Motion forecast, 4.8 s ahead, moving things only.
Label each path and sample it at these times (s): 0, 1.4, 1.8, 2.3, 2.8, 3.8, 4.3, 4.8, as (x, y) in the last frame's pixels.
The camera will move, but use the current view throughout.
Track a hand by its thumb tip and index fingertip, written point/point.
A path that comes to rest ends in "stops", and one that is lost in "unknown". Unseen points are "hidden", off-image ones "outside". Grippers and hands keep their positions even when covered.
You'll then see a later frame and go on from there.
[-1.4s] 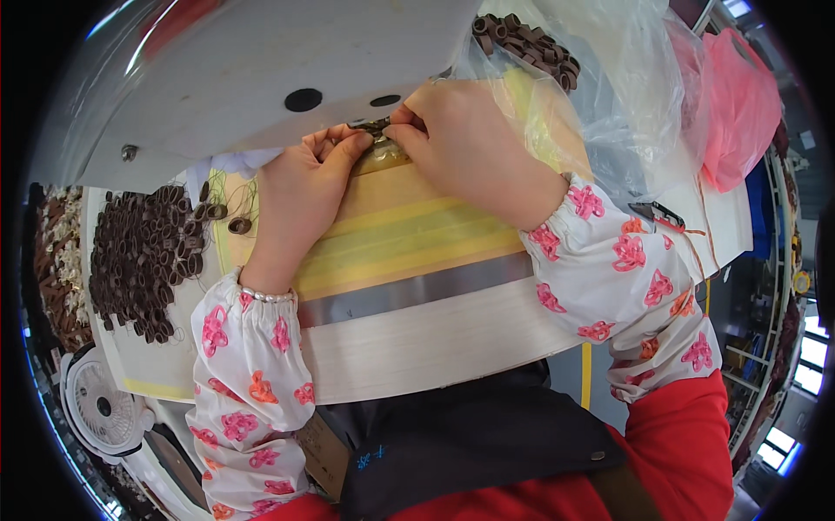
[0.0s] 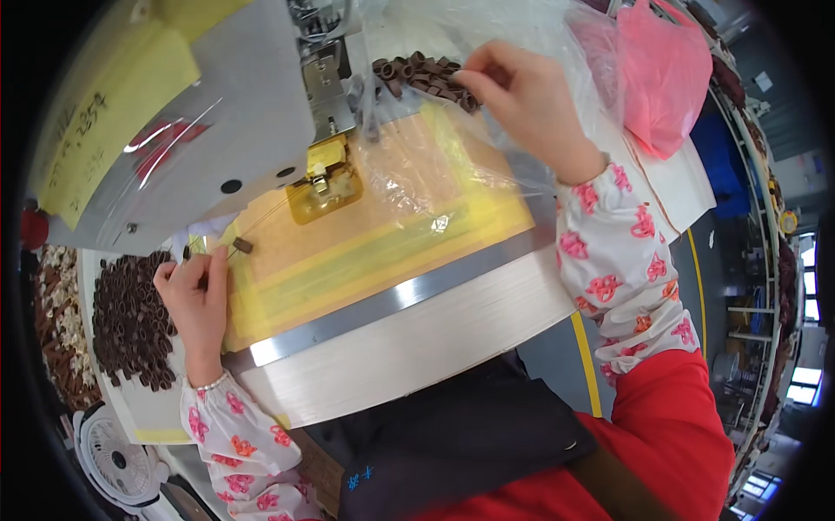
small brown fabric loop: (243, 245) (210, 277) stops
small brown fabric loop: hidden (340, 206) (338, 217) (326, 211) (330, 196) (327, 180) (323, 178) (323, 175)
left hand: (223, 250)/(219, 271) (326, 225)/(324, 211) (344, 232)/(334, 212) (332, 214)/(328, 218) (324, 204)/(318, 197) (317, 188)/(311, 195) (316, 189)/(309, 195) (311, 185)/(303, 187)
right hand: (457, 84)/(466, 78) (349, 206)/(339, 189) (351, 218)/(339, 198) (342, 212)/(333, 200) (344, 195)/(344, 180) (344, 174)/(355, 170) stops

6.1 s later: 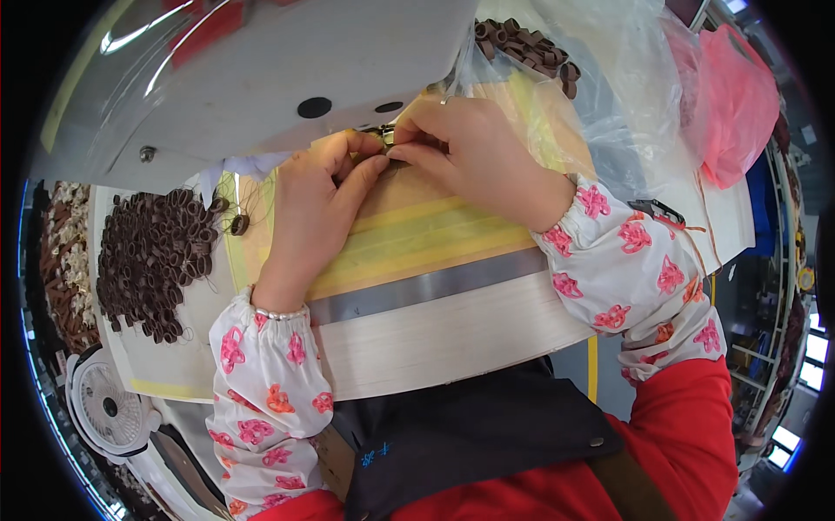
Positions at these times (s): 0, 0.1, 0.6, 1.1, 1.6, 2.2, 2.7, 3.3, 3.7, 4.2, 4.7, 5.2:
small brown fabric loop: (388, 152) (386, 147) (386, 144) (390, 136) (391, 136) (384, 136) (395, 131) (392, 239) (391, 242) (391, 242) (391, 242) (282, 201)
left hand: (379, 162)/(373, 154) (380, 159)/(371, 154) (377, 151)/(368, 148) (379, 144)/(370, 146) (375, 144)/(363, 149) (371, 140)/(361, 148) (363, 148)/(348, 155) (354, 304)/(337, 274) (343, 308)/(326, 281) (342, 306)/(327, 280) (346, 304)/(332, 282) (244, 235)/(245, 217)
right hand: (394, 151)/(408, 137) (398, 152)/(409, 139) (405, 147)/(410, 137) (416, 132)/(421, 130) (414, 133)/(423, 129) (410, 133)/(419, 130) (398, 140)/(409, 130) (662, 29)/(664, 29) (651, 29)/(650, 26) outside outside (572, 67)/(578, 58)

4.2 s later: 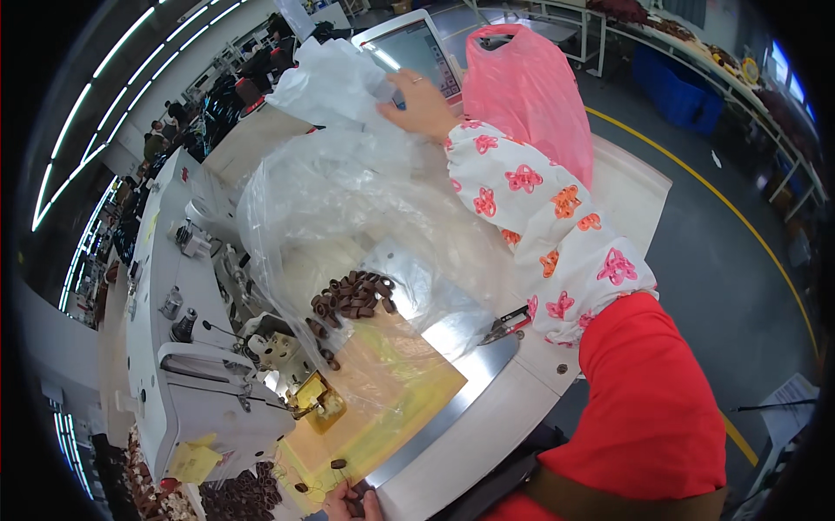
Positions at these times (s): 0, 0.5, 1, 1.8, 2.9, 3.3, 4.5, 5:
small brown fabric loop: (338, 464) (338, 464) (295, 455) (292, 467) stops
small brown fabric loop: hidden hidden hidden (344, 410) (332, 423) (331, 427) (324, 395) (323, 396)
left hand: (366, 493)/(348, 482) (365, 492)/(350, 483) (291, 475)/(286, 465) (323, 413)/(311, 413) (336, 424)/(337, 420) (341, 425)/(339, 421) (322, 402)/(322, 402) (322, 401)/(322, 401)
right hand: (375, 112)/(387, 83) (358, 174)/(359, 168) (379, 282)/(380, 266) (345, 402)/(337, 398) (343, 427)/(326, 423) (349, 430)/(328, 426) (328, 394)/(329, 385) (330, 390)/(331, 388)

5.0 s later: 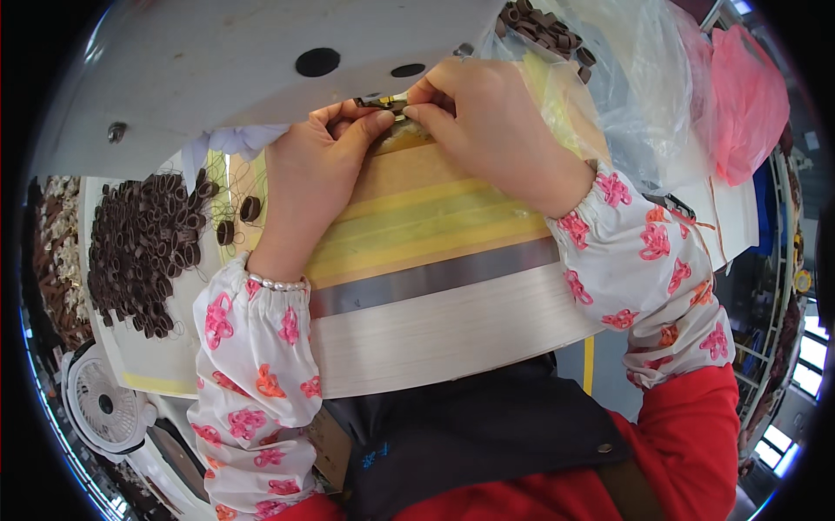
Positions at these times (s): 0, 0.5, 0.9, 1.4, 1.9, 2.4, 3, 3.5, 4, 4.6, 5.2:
small brown fabric loop: hidden hidden hidden hidden (402, 147) (396, 121) (394, 110) (393, 109) (382, 112) (357, 156) (227, 200)
left hand: (385, 114)/(371, 119) (381, 115)/(368, 121) (380, 115)/(364, 117) (397, 182)/(407, 163) (376, 147)/(374, 141) (382, 132)/(368, 131) (381, 116)/(365, 124) (382, 113)/(362, 136) (369, 116)/(354, 138) (339, 178)/(317, 204) (369, 143)/(355, 112)
right hand: (427, 104)/(429, 102) (423, 104)/(430, 106) (417, 104)/(428, 105) (408, 140)/(419, 130) (413, 157)/(415, 144) (415, 120)/(424, 110) (421, 105)/(424, 104) (423, 104)/(428, 104) (409, 109)/(424, 110) (581, 34)/(580, 26) (597, 45)/(588, 35)

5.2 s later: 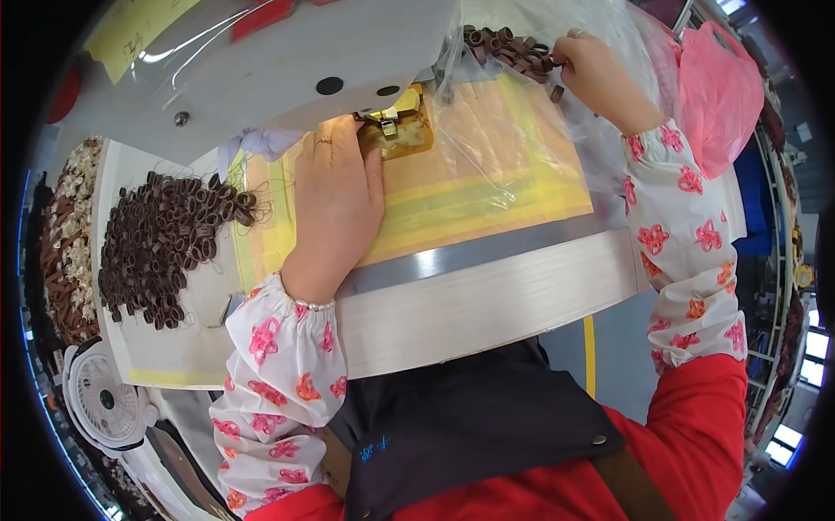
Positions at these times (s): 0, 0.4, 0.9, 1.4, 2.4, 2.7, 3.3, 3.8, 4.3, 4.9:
small brown fabric loop: (556, 94) (564, 94) (580, 79) (390, 155) (395, 153) (407, 148) (395, 143) (393, 127) (390, 127) (384, 121)
left hand: (371, 155)/(360, 128) (360, 146)/(355, 142) (362, 147)/(357, 137) (379, 165)/(372, 157) (380, 163)/(377, 154) (390, 151)/(383, 156) (389, 153)/(379, 145) (382, 135)/(368, 136) (378, 134)/(365, 139) (371, 132)/(363, 137)
right hand: (570, 61)/(561, 53) (579, 77)/(566, 67) (575, 84)/(565, 71) (413, 149)/(393, 139) (408, 162)/(411, 146) (407, 160)/(402, 134) (407, 141)/(402, 127) (408, 127)/(413, 119) (410, 122)/(413, 119) (404, 122)/(416, 115)

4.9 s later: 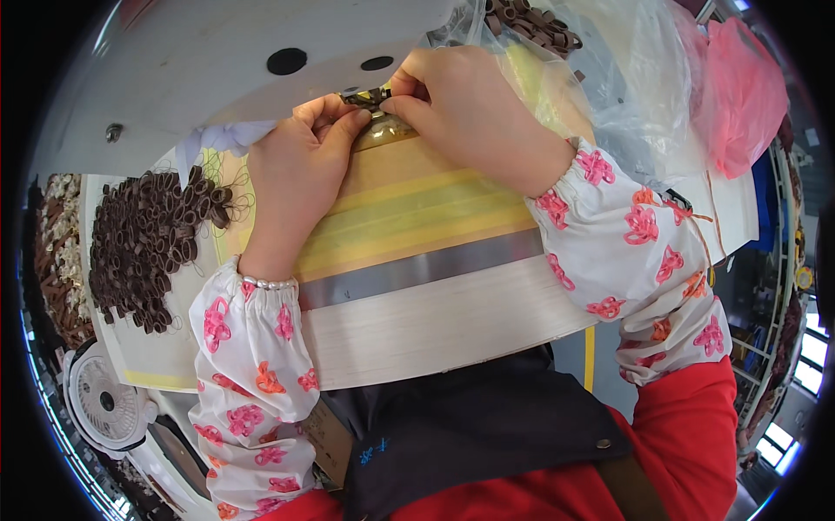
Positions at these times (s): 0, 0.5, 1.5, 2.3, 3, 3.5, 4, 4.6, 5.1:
small brown fabric loop: (373, 100) (377, 100) (235, 221) (235, 221) (235, 221) (235, 221) (235, 221) (235, 221) hidden
small brown fabric loop: hidden hidden (395, 127) (383, 108) (378, 104) (370, 108) (371, 115) (316, 133) (278, 148)
small brown fabric loop: hidden hidden hidden hidden hidden hidden hidden (485, 95) (407, 142)
left hand: (358, 113)/(349, 118) (367, 110)/(351, 117) (367, 143)/(369, 137) (369, 115)/(358, 125) (363, 114)/(353, 125) (357, 115)/(346, 126) (365, 159)/(346, 173) (331, 148)/(319, 111) (234, 174)/(225, 164)
right hand: (396, 101)/(410, 92) (400, 103)/(415, 100) (398, 145)/(398, 132) (398, 104)/(407, 98) (400, 103)/(410, 98) (395, 103)/(409, 98) (527, 57)/(530, 43) (478, 74)/(482, 67) (412, 150)/(409, 134)

